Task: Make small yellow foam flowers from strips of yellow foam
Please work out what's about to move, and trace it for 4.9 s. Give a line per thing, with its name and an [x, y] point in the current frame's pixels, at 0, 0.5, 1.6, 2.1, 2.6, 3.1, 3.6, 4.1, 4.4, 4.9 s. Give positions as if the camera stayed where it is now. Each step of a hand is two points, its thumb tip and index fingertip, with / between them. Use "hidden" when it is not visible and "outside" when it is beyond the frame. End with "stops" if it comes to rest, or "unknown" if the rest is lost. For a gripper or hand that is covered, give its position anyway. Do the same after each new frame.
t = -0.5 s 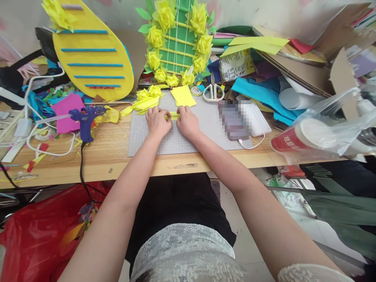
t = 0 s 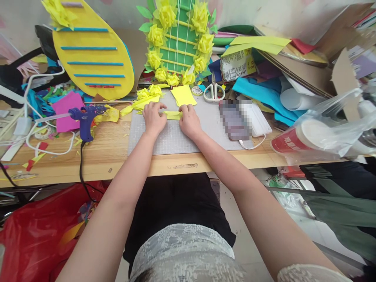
left hand: [162, 116]/[167, 110] [169, 117]/[172, 116] [170, 120]/[171, 115] [173, 120]/[172, 118] [174, 120]/[172, 118] [174, 116]/[173, 117] [173, 116]/[173, 117] [174, 115]/[169, 119] [173, 115]/[168, 120] [167, 110]/[160, 115]
right hand: [184, 118]/[178, 112] [182, 116]/[177, 113] [175, 120]/[175, 115] [174, 118]/[176, 118] [179, 113]/[182, 112] [175, 115]/[177, 111] [182, 104]/[185, 103] [179, 107]/[186, 105] [181, 106]/[188, 104] [182, 105]/[189, 105]

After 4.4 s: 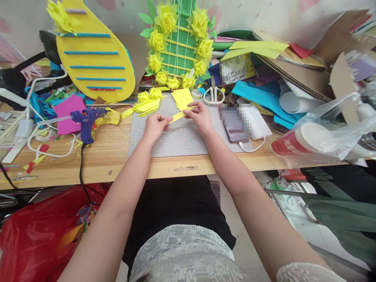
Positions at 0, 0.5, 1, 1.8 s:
folded yellow foam strip: [179, 116] [178, 116] [136, 104] hidden
left hand: [173, 118]/[168, 123] [168, 113]/[161, 118] [140, 110]/[125, 101] [150, 119]/[148, 104]
right hand: [181, 109]/[189, 107] [182, 108]/[190, 108] [189, 108]/[192, 104] [179, 111]/[178, 105]

